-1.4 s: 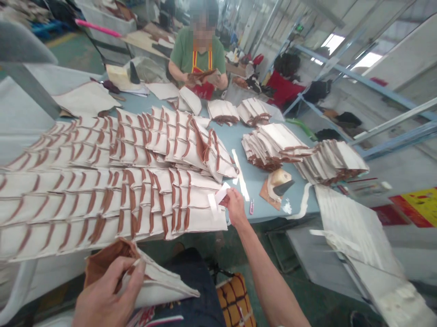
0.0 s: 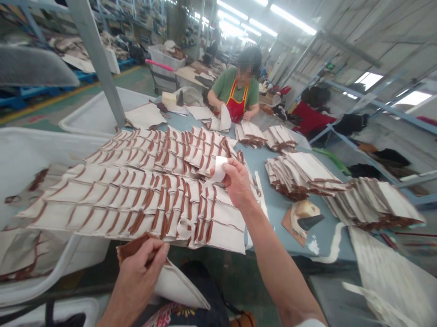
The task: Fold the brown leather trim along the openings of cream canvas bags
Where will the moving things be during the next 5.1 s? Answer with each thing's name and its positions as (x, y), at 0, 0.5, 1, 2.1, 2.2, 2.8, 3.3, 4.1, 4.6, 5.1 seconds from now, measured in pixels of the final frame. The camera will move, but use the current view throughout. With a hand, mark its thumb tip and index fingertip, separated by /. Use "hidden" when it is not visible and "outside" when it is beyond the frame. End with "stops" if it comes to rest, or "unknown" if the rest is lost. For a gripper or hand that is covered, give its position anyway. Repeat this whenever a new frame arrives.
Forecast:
cream canvas bag with brown trim: (164, 277) (141, 300) outside outside outside outside outside (124, 313) outside outside
white paper strip: (218, 171) (148, 245) (96, 288) outside (87, 318) outside outside (135, 268) (151, 270) (133, 287)
left hand: (166, 247)/(164, 255) (136, 260)/(139, 250) (94, 298)/outside (57, 322)/outside (72, 324)/(85, 324) (69, 313)/outside outside (140, 275)/(160, 262) (107, 303)/(106, 326) outside
right hand: (217, 165)/(223, 171) (144, 245)/(160, 240) (84, 311)/(100, 297) (74, 322)/outside (62, 319)/(85, 315) (58, 319)/(73, 306) (52, 314)/(78, 304) (138, 203)/(149, 201) (186, 192)/(190, 204) (182, 190)/(184, 202)

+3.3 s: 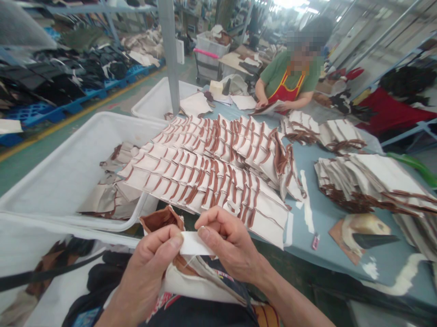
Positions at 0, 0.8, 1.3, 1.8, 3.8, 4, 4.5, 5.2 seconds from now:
cream canvas bag with brown trim: (188, 272) (211, 251) (222, 274) (214, 281) (187, 325) (184, 316) (163, 294) (163, 272)
white paper strip: (195, 243) (255, 215) (242, 225) (223, 234) (198, 291) (197, 283) (187, 284) (195, 264)
left hand: (190, 235)/(177, 257) (225, 228)/(228, 225) (220, 236)/(205, 255) (213, 241)/(195, 266) unknown
right hand: (196, 230)/(194, 232) (258, 165)/(258, 167) (269, 169)/(270, 181) (250, 169)/(248, 181) (179, 310)/(195, 276) (181, 312)/(198, 279) (184, 272)/(187, 282) (187, 257)/(195, 265)

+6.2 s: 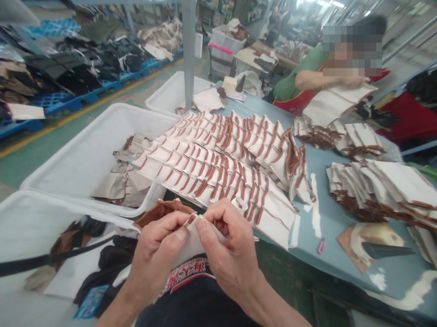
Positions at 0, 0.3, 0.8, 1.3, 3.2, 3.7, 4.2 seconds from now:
cream canvas bag with brown trim: (184, 238) (185, 236) (182, 232) (183, 227) (204, 213) (218, 233) (216, 271)
white paper strip: (218, 235) (218, 233) (215, 233) (203, 244) hidden (221, 260) (219, 294)
right hand: (200, 218)/(202, 232) (200, 216)/(200, 230) (196, 218)/(198, 230) (186, 226)/(198, 230) (200, 262)/(214, 251) (212, 239)/(218, 241) (224, 248)/(218, 257)

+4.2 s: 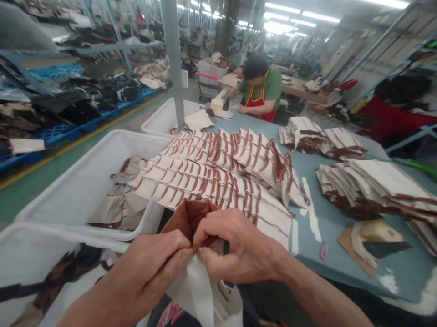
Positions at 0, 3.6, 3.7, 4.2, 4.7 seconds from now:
cream canvas bag with brown trim: (198, 272) (199, 229) (196, 231) (188, 261) (191, 275)
white paper strip: (201, 292) (151, 248) hidden hidden hidden
left hand: (184, 255)/(186, 274) (162, 215)/(167, 209) (167, 215)/(175, 204) (187, 224)/(184, 243) (195, 235)/(190, 257)
right hand: (206, 251)/(200, 260) (202, 208)/(220, 214) (197, 213)/(217, 217) (198, 226)/(211, 229) (192, 253)/(212, 240)

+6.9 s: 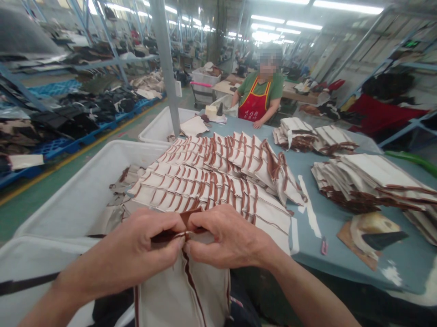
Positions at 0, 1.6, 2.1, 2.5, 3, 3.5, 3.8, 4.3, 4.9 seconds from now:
cream canvas bag with brown trim: (183, 286) (176, 245) (204, 246) (205, 259) (191, 256) (197, 264) (199, 264) (200, 265) (207, 256)
left hand: (176, 235)/(178, 251) (180, 219)/(180, 235) (195, 211)/(189, 229) (204, 218)/(198, 235) (206, 220)/(203, 232) (198, 230)/(191, 244) (196, 225)/(185, 242) (189, 220)/(191, 233) (185, 222)/(203, 229)

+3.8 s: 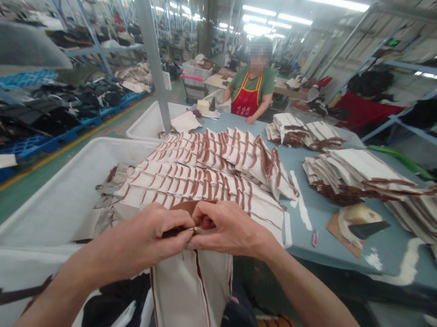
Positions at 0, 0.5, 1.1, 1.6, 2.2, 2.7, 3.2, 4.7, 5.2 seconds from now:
cream canvas bag with brown trim: (193, 277) (194, 277) (200, 272) (195, 276) (189, 283) (187, 287) (186, 274) (197, 305) (195, 297)
left hand: (188, 233)/(175, 252) (180, 227)/(183, 241) (173, 235)/(195, 239) (172, 239)/(196, 238) (174, 244)/(161, 262) (191, 247)/(165, 274) (153, 232)/(156, 239) (182, 250)/(173, 278) (178, 255)/(180, 279)
right hand: (187, 244)/(203, 232) (187, 235)/(206, 233) (191, 257)/(207, 241) (190, 244)/(200, 242) (203, 253)/(200, 260) (199, 251)/(198, 254) (210, 251)/(216, 249) (187, 263)/(204, 262) (188, 263)/(195, 261)

